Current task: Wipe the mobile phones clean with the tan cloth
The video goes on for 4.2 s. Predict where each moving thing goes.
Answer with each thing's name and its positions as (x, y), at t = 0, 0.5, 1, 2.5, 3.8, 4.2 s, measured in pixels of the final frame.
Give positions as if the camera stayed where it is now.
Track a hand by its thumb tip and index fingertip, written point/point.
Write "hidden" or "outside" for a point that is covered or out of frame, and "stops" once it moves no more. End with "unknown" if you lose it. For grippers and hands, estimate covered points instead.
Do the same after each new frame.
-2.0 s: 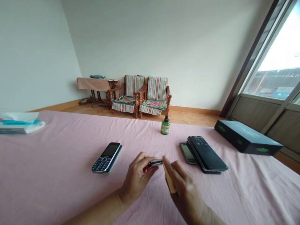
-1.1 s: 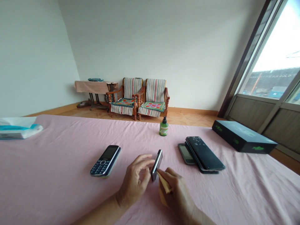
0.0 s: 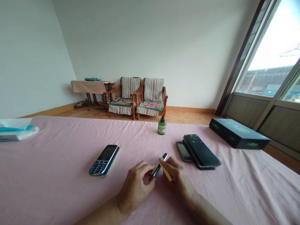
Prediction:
tan cloth: (166, 172) (168, 166) (169, 166) (173, 162) (172, 159) (172, 160)
right hand: (167, 170)/(157, 165) (168, 166)/(160, 162) (168, 165)/(160, 162) (170, 159)/(164, 159) (171, 159)/(165, 153) (173, 160)/(166, 152)

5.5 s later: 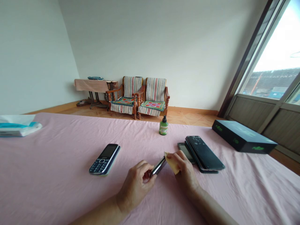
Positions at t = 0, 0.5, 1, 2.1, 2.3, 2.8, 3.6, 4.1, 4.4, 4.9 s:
small silver and black keypad phone: (158, 167) (158, 168) (159, 167) (160, 165) (160, 166) (160, 165) (160, 168) (165, 171) stops
tan cloth: (172, 164) (171, 164) (172, 163) (182, 158) (178, 162) (165, 177) (176, 165) (170, 169) (168, 177) (167, 168)
left hand: (152, 176)/(156, 175) (153, 176)/(157, 175) (153, 176)/(157, 175) (152, 175)/(156, 174) (153, 176)/(157, 174) (152, 175)/(155, 178) (155, 179)/(162, 176) (162, 188)/(169, 187) (161, 187)/(170, 189) (159, 187)/(170, 188)
right hand: (171, 162)/(166, 159) (172, 163)/(165, 160) (173, 164)/(166, 160) (179, 156)/(179, 159) (175, 160)/(171, 158) (165, 172)/(155, 164) (178, 165)/(169, 156) (174, 169)/(165, 165) (172, 175)/(166, 179) (169, 169)/(166, 172)

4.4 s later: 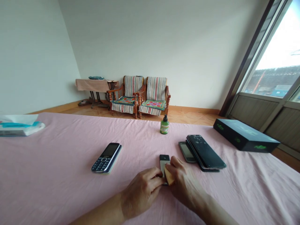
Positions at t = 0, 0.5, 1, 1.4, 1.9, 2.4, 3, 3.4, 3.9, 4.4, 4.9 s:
tan cloth: (169, 176) (168, 167) (168, 166) (170, 163) (170, 164) (171, 164) (169, 163) (169, 162) (168, 162) (170, 167) (171, 165)
right hand: (173, 174)/(167, 178) (170, 168)/(167, 170) (171, 167)/(169, 172) (171, 163)/(167, 167) (168, 161)/(164, 167) (169, 161)/(166, 167) (169, 160)/(164, 164) (167, 160)/(161, 162) (167, 161)/(162, 165) (168, 162)/(164, 167) (170, 163)/(165, 166)

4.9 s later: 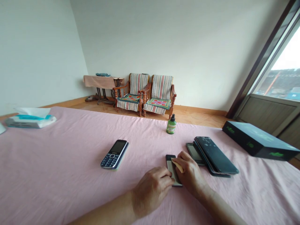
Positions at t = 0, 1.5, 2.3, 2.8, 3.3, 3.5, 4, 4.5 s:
tan cloth: (179, 166) (178, 166) (176, 167) (182, 188) (182, 190) (184, 184) (177, 163) (176, 160)
left hand: (172, 186)/(175, 189) (170, 184)/(174, 187) (169, 183)/(172, 185) (169, 186)/(170, 155) (168, 183)/(171, 157) (169, 185)/(172, 164) (169, 185)/(175, 180) (170, 186)/(175, 179)
right hand: (178, 164)/(172, 166) (175, 163)/(171, 169) (174, 164)/(169, 168) (174, 180)/(171, 189) (173, 186)/(171, 194) (175, 182)/(171, 185) (178, 164)/(174, 169) (178, 162)/(173, 166)

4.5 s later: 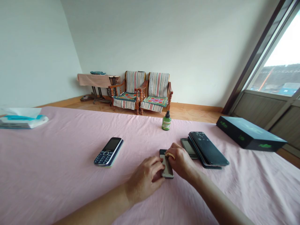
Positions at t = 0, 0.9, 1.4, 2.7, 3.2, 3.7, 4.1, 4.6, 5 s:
right hand: (172, 157)/(167, 161) (169, 154)/(166, 158) (170, 156)/(165, 160) (167, 156)/(164, 159) (168, 153)/(163, 156) (166, 158)/(162, 159) (168, 158)/(167, 164) (169, 155)/(164, 156) (166, 159)/(163, 161)

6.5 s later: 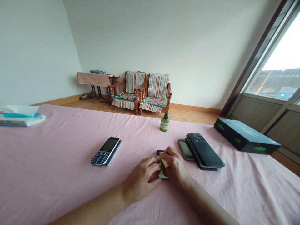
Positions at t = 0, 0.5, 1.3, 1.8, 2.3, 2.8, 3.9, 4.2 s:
small silver and black keypad phone: (162, 164) (162, 164) (161, 164) (157, 158) (156, 158) hidden (185, 147) (186, 147)
tan cloth: (165, 162) (162, 158) (173, 175) (178, 167) (174, 170) (178, 175) (194, 178) (198, 174)
left hand: (158, 180)/(165, 172) (158, 181)/(163, 174) (156, 180)/(164, 167) (153, 166)/(156, 159) (154, 163)/(154, 152) unknown
right hand: (165, 161)/(160, 163) (164, 158)/(158, 160) (167, 170)/(162, 173) (172, 161)/(169, 164) (170, 165)/(165, 166) (171, 168)/(167, 171) (193, 178)/(182, 174) (195, 174)/(186, 170)

